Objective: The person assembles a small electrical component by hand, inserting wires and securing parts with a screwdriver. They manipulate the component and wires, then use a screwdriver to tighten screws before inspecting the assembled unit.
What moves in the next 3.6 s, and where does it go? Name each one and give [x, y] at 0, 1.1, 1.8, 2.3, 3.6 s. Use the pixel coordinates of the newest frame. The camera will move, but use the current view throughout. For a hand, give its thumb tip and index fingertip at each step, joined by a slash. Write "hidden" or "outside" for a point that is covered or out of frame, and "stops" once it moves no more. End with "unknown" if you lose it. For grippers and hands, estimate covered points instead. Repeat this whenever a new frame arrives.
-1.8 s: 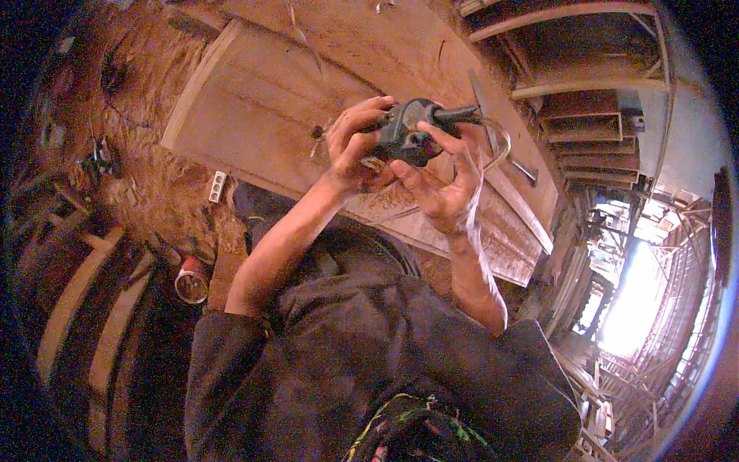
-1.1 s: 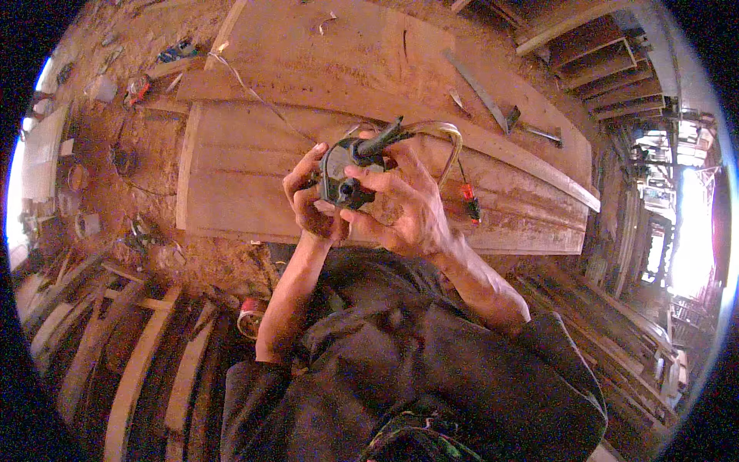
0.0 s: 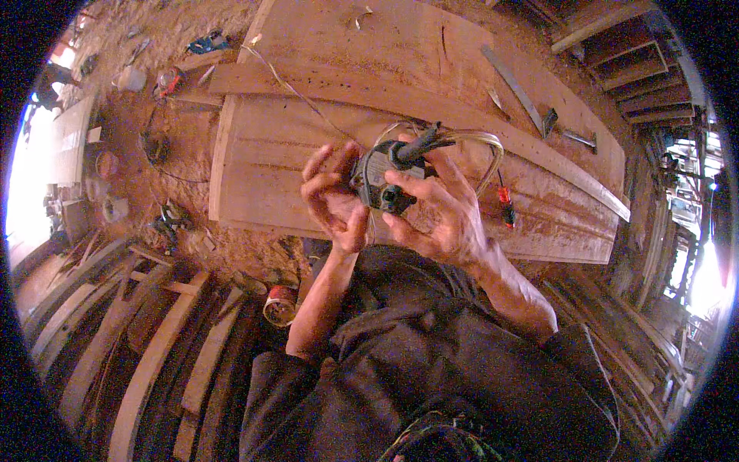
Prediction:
left hand: [361, 206]/[335, 171] [369, 204]/[378, 145] [373, 226]/[366, 149] [416, 205]/[367, 157] [394, 210]/[365, 139]
right hand: [394, 216]/[392, 172] [390, 222]/[413, 169] [407, 179]/[413, 150] [403, 183]/[414, 155] [388, 221]/[433, 144]

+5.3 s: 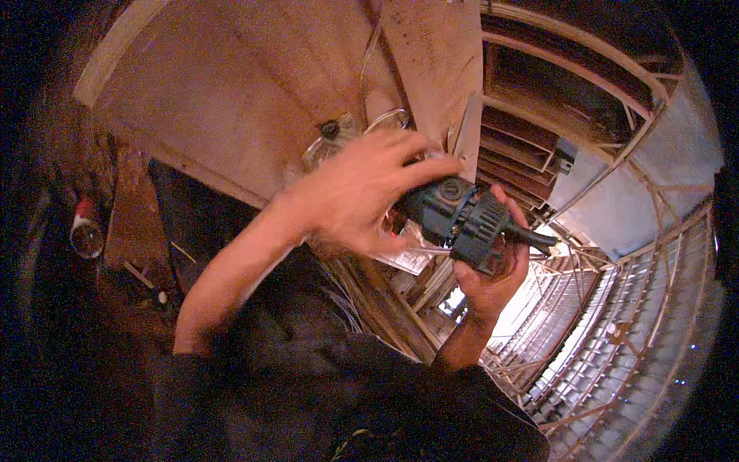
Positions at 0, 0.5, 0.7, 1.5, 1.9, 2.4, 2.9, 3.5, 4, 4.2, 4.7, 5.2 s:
dark teal corded trim router: [439, 206] [439, 209] [437, 215] [453, 208] [455, 204] [458, 204] [443, 196] [439, 187] [448, 200] [438, 187] [450, 206] [448, 215]
left hand: [415, 233]/[457, 168] [459, 271]/[485, 188] [454, 265]/[468, 190] [446, 252]/[470, 158] [447, 230]/[457, 135] [448, 241]/[478, 140] [441, 233]/[464, 132] [442, 231]/[461, 128] [437, 228]/[426, 138] [420, 219]/[411, 133] [417, 198]/[441, 149] [436, 212]/[481, 177]
right hand: [460, 267]/[510, 195] [431, 274]/[483, 204] [418, 271]/[461, 207] [421, 246]/[465, 192] [430, 246]/[481, 193] [425, 237]/[478, 193] [511, 370]/[541, 344] [508, 385]/[504, 388] [459, 219]/[463, 183] [450, 212]/[452, 178] [469, 240]/[485, 236] [467, 228]/[474, 225]

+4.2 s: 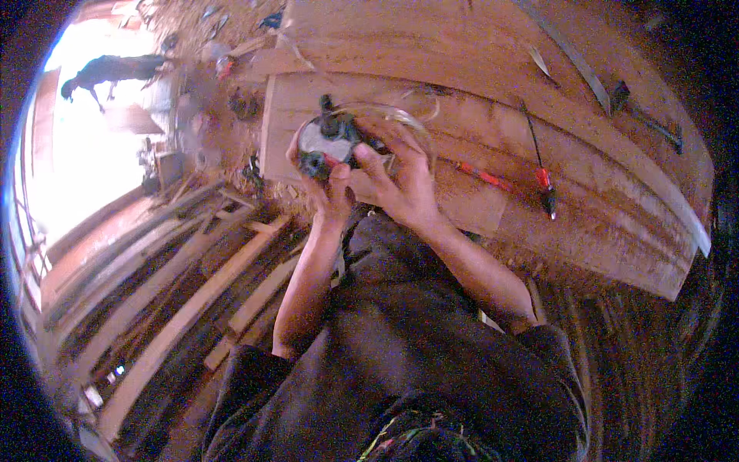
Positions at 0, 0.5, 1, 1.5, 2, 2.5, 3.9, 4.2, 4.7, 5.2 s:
dark teal corded trim router: [331, 143] [328, 150] [329, 158] [334, 156] [332, 155] [330, 159] [363, 143] [352, 131] [320, 164] [326, 191]
left hand: [346, 170]/[301, 133] [373, 155]/[317, 123] [382, 158]/[312, 122] [384, 153]/[318, 125] [381, 154]/[312, 128] [379, 158]/[316, 131] [384, 164]/[370, 113] [388, 153]/[356, 113] [311, 176]/[320, 131] [304, 207]/[330, 173]
right hand: [358, 152]/[360, 125] [332, 167]/[316, 157] [337, 158]/[322, 154] [342, 158]/[321, 155] [339, 161]/[319, 158] [334, 165]/[313, 162] [343, 170]/[350, 115] [312, 127]/[359, 75] [256, 88]/[289, 100] [272, 123]/[303, 115]

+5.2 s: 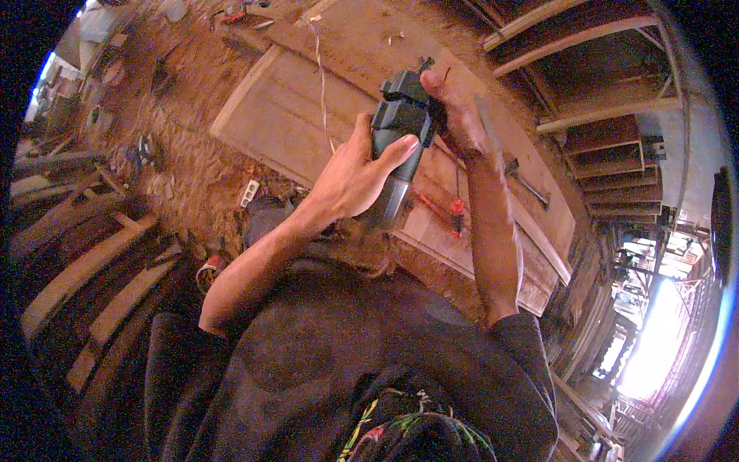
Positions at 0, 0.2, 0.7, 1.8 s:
dark teal corded trim router: [398, 141] [398, 152] [403, 159] [399, 159]
left hand: [411, 138]/[384, 134] [410, 150]/[386, 140] [421, 168]/[388, 133] [418, 86]/[424, 98]
right hand: [419, 74]/[399, 84] [419, 87]/[394, 99] [437, 101]/[409, 101] [434, 102]/[406, 97]

